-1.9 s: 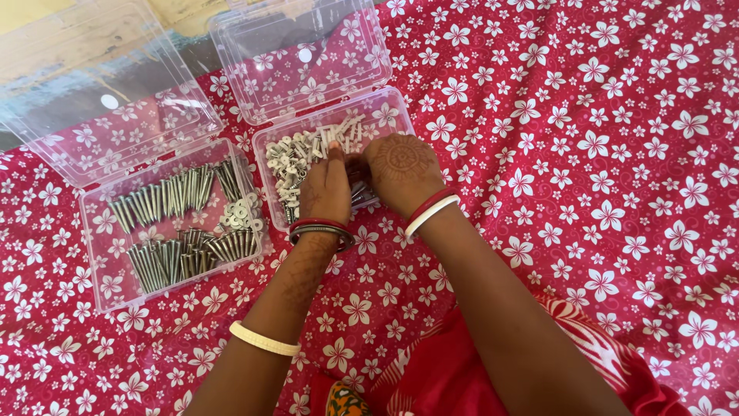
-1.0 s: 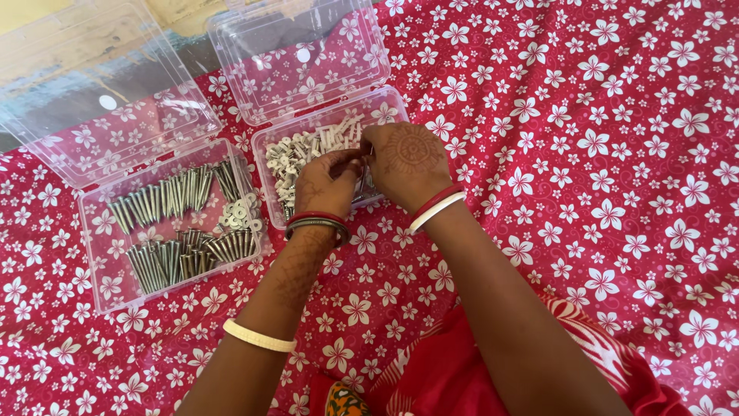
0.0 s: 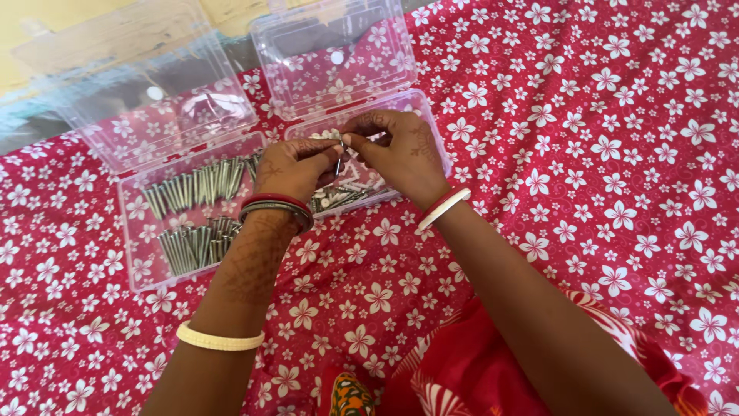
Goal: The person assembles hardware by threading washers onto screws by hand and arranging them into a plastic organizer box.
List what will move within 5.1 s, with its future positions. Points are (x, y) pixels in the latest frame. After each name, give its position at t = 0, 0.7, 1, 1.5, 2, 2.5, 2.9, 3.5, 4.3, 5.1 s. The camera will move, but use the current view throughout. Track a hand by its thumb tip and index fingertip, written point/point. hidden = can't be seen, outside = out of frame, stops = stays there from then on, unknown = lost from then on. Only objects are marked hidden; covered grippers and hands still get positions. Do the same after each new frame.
silver metal screw: (339, 159) (253, 177) (232, 175) (237, 166) hidden hidden hidden hidden hidden hidden
left hand: (335, 150)/(342, 148) (246, 174)/(252, 168) (228, 175)/(231, 169) (238, 165)/(235, 159) (236, 156)/(233, 155) (154, 135)/(208, 107) (259, 124)/(306, 108) (373, 146)/(382, 152) (371, 171)/(378, 156) (380, 158)/(374, 158)
right hand: (348, 138)/(348, 129) (247, 160)/(249, 153) (228, 162)/(226, 152) (238, 146)/(235, 146) (226, 147)/(228, 138) (295, 92)/(275, 97) (401, 87)/(356, 100) (395, 139)/(388, 128) (394, 162)/(400, 156) (380, 147)/(382, 144)

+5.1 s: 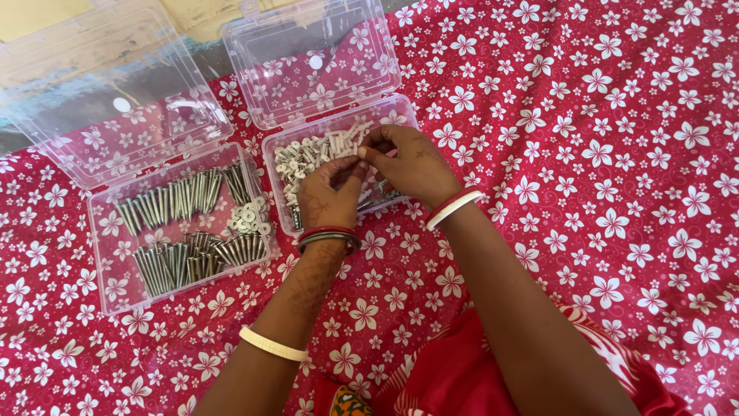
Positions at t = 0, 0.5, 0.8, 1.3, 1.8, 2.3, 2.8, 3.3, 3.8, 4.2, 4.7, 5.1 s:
silver metal screw: (363, 163) (358, 160) (350, 158) (293, 169) (214, 204) (205, 233) (207, 238) hidden hidden hidden hidden hidden
left hand: (364, 164)/(358, 163) (354, 162)/(353, 161) (344, 156)/(344, 153) (287, 165)/(289, 164) (205, 201)/(213, 197) (204, 230)/(205, 229) (206, 239)/(200, 234) (209, 240)/(205, 235) (102, 202)/(165, 186) (125, 174)/(210, 148) (225, 133)/(294, 126) (277, 120)/(335, 125)
right hand: (363, 153)/(365, 149) (365, 153)/(364, 144) (359, 151)/(357, 146) (300, 162)/(299, 155) (212, 199)/(213, 190) (199, 226)/(204, 222) (205, 234)/(205, 226) (217, 220)/(226, 227) (199, 158)/(202, 169) (277, 117)/(254, 138) (396, 78)/(353, 99) (438, 76)/(397, 95)

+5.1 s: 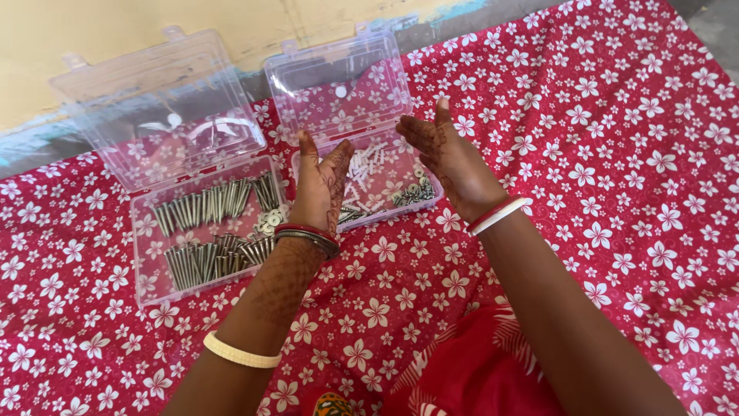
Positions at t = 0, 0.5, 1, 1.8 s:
left hand: (297, 137)/(347, 144) (352, 145)/(384, 163) (360, 158)/(385, 180) (380, 181)/(386, 175)
right hand: (447, 104)/(407, 119) (394, 173)/(387, 173) (399, 181)/(402, 172) (398, 175)/(395, 173)

